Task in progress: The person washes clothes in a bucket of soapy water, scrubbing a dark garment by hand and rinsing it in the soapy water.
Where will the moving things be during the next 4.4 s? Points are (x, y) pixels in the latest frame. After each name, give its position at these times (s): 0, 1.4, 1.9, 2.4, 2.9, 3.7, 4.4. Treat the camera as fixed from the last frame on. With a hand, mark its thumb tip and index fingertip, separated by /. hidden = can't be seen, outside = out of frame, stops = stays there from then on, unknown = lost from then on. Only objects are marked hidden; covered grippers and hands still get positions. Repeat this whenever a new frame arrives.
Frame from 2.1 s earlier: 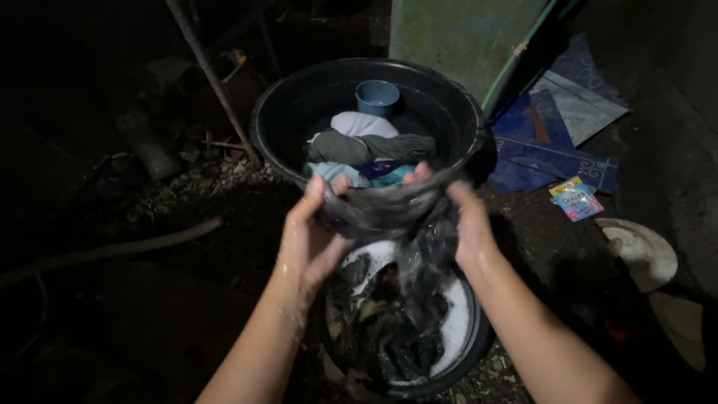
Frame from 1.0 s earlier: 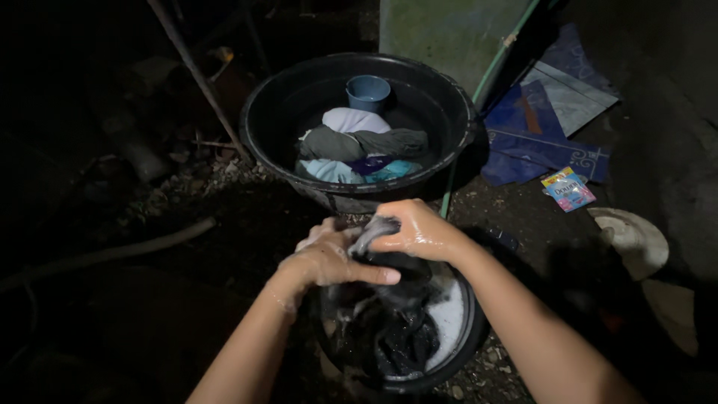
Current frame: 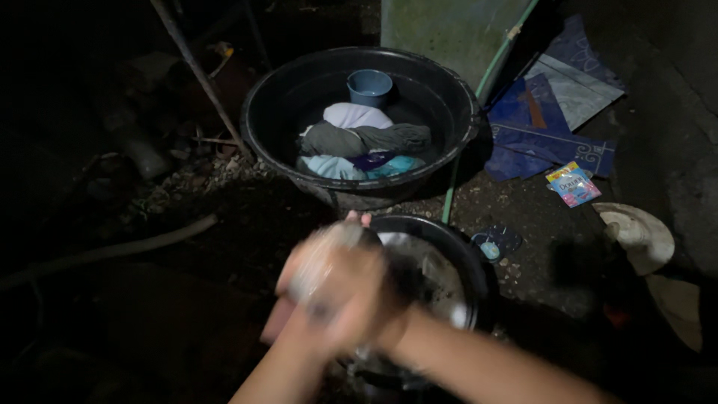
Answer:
dark gray wet garment: (387, 275) (369, 242) (393, 242) (389, 316) (381, 319) (368, 294) (392, 268)
left hand: (344, 219)/(360, 217) (338, 175)/(363, 183) (358, 227)/(367, 226) (355, 195)/(385, 216) (354, 216)/(381, 223) (374, 205)/(373, 222) (365, 227)/(376, 232)
right hand: (317, 266)/(322, 251) (375, 252)/(388, 224) (465, 146)/(449, 150) (343, 221)/(359, 224) (353, 215)/(369, 233) (385, 241)/(381, 240) (319, 278)/(336, 284)

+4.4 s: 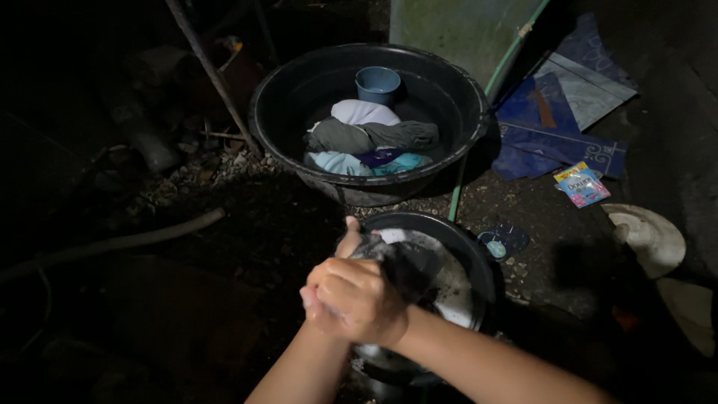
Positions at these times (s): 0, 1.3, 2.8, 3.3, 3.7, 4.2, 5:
dark gray wet garment: (395, 267) (354, 245) (401, 304) (400, 322) (395, 279) (403, 300) (393, 254)
left hand: (368, 225)/(379, 231) (340, 210)/(366, 199) (365, 216)/(390, 218) (369, 220)/(383, 231) (361, 208)/(365, 221) (359, 305)/(340, 280) (348, 221)/(362, 224)
right hand: (322, 277)/(338, 284) (305, 254)/(329, 245) (366, 205)/(388, 222) (371, 230)/(391, 255) (434, 210)/(437, 228) (448, 263)/(433, 234) (429, 177)/(414, 174)

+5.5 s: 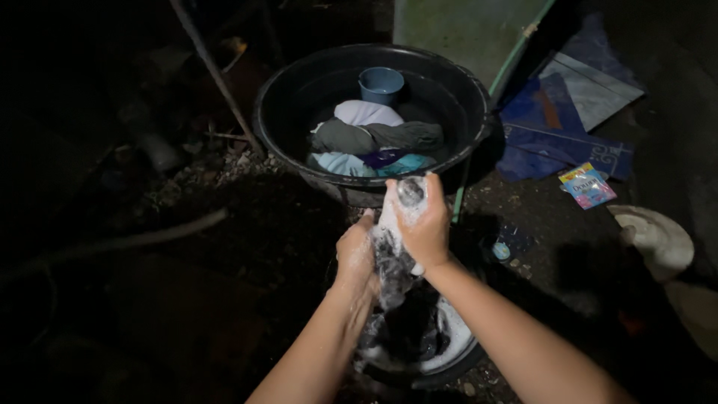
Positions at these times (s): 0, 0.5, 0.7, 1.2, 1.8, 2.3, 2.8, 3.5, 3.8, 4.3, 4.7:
dark gray wet garment: (395, 269) (405, 290) (399, 250) (369, 242) (392, 314) (403, 241) (440, 228) (380, 227) (407, 252) (402, 285) (390, 292)
left hand: (366, 214)/(386, 221) (396, 237)/(394, 239) (403, 249)/(389, 261) (348, 187)/(338, 169) (362, 212)/(380, 219) (392, 221)/(359, 207) (401, 224)/(407, 208) (327, 166)/(327, 145) (354, 188)/(386, 203) (373, 215)/(399, 225) (367, 218)/(375, 220)
right hand: (384, 192)/(402, 187) (397, 169)/(405, 194) (422, 149)/(401, 174) (390, 237)/(384, 240) (341, 245)/(355, 254) (454, 168)/(436, 186) (519, 145)/(533, 91) (432, 214)/(430, 193) (459, 141)/(443, 153) (381, 185)/(390, 202) (377, 229)/(388, 205)

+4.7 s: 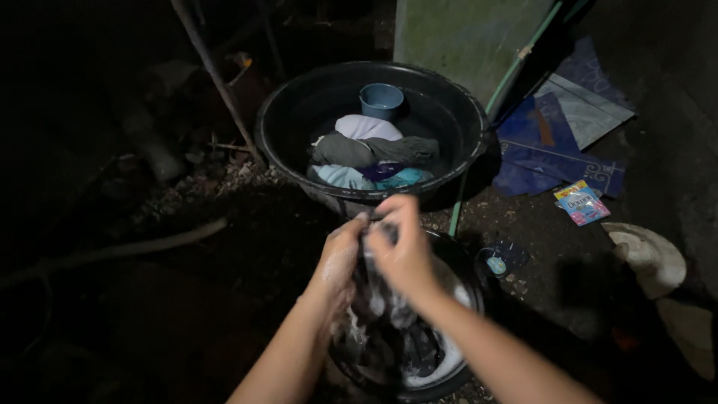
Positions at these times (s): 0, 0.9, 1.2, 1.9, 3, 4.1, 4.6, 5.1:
dark gray wet garment: (387, 297) (425, 276) (396, 332) (394, 322) (383, 272) (415, 263) (404, 298) (399, 291)
left hand: (365, 224)/(373, 227) (381, 244)/(398, 254) (375, 223)/(395, 231) (377, 220)/(391, 232) (352, 190)/(390, 203) (386, 229)/(373, 215) (371, 324)/(358, 334) (377, 244)/(370, 253)
right hand: (374, 236)/(386, 212) (512, 159)/(480, 184) (357, 258)/(371, 261) (368, 245)/(382, 251) (429, 251)/(427, 268) (475, 201)/(471, 221) (429, 261)/(430, 242) (427, 331)/(424, 276)

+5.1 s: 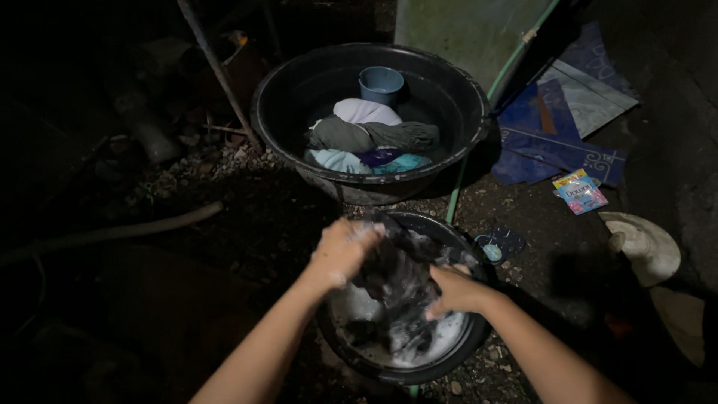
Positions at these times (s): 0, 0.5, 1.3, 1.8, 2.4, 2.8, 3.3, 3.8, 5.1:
dark gray wet garment: (398, 281) (415, 240) (413, 292) (378, 254) (396, 274) (401, 282) (390, 290) (374, 260) (386, 297)
left hand: (378, 232)/(371, 242) (359, 208)/(381, 212) (426, 282)/(386, 251) (348, 181)/(373, 189) (357, 208)/(380, 215) (379, 219)/(398, 225) (427, 261)/(405, 241) (353, 185)/(351, 192) (414, 279)/(397, 217)
right hand: (425, 321)/(423, 267) (444, 174)/(437, 172) (395, 213)/(410, 221) (405, 286)/(420, 268) (332, 281)/(341, 241) (393, 195)/(399, 207) (400, 212)/(403, 210) (419, 228)/(428, 213) (376, 220)/(384, 232)

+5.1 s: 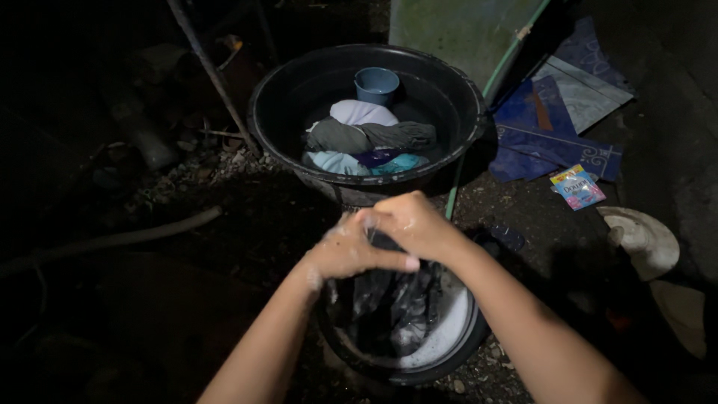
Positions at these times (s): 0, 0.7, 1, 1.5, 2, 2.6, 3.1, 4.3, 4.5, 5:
dark gray wet garment: (384, 294) (391, 246) (359, 273) (384, 286) (357, 245) (373, 293) (382, 294) (386, 278) (393, 278) (413, 278)
left hand: (411, 275)/(393, 214) (316, 173)/(351, 180) (349, 198)/(369, 207) (395, 223)/(390, 233) (344, 160)/(367, 164) (335, 208)/(353, 217) (382, 274)/(393, 273) (358, 209)/(381, 217) (368, 211)/(395, 224) (382, 318)/(360, 255)
right hand: (371, 217)/(380, 229) (464, 160)/(438, 148) (316, 263)/(337, 265) (394, 163)/(405, 189) (398, 274)/(393, 255) (315, 240)/(331, 247) (360, 201)/(375, 206) (361, 227)/(374, 210) (334, 267)/(348, 262) (421, 208)/(439, 232)

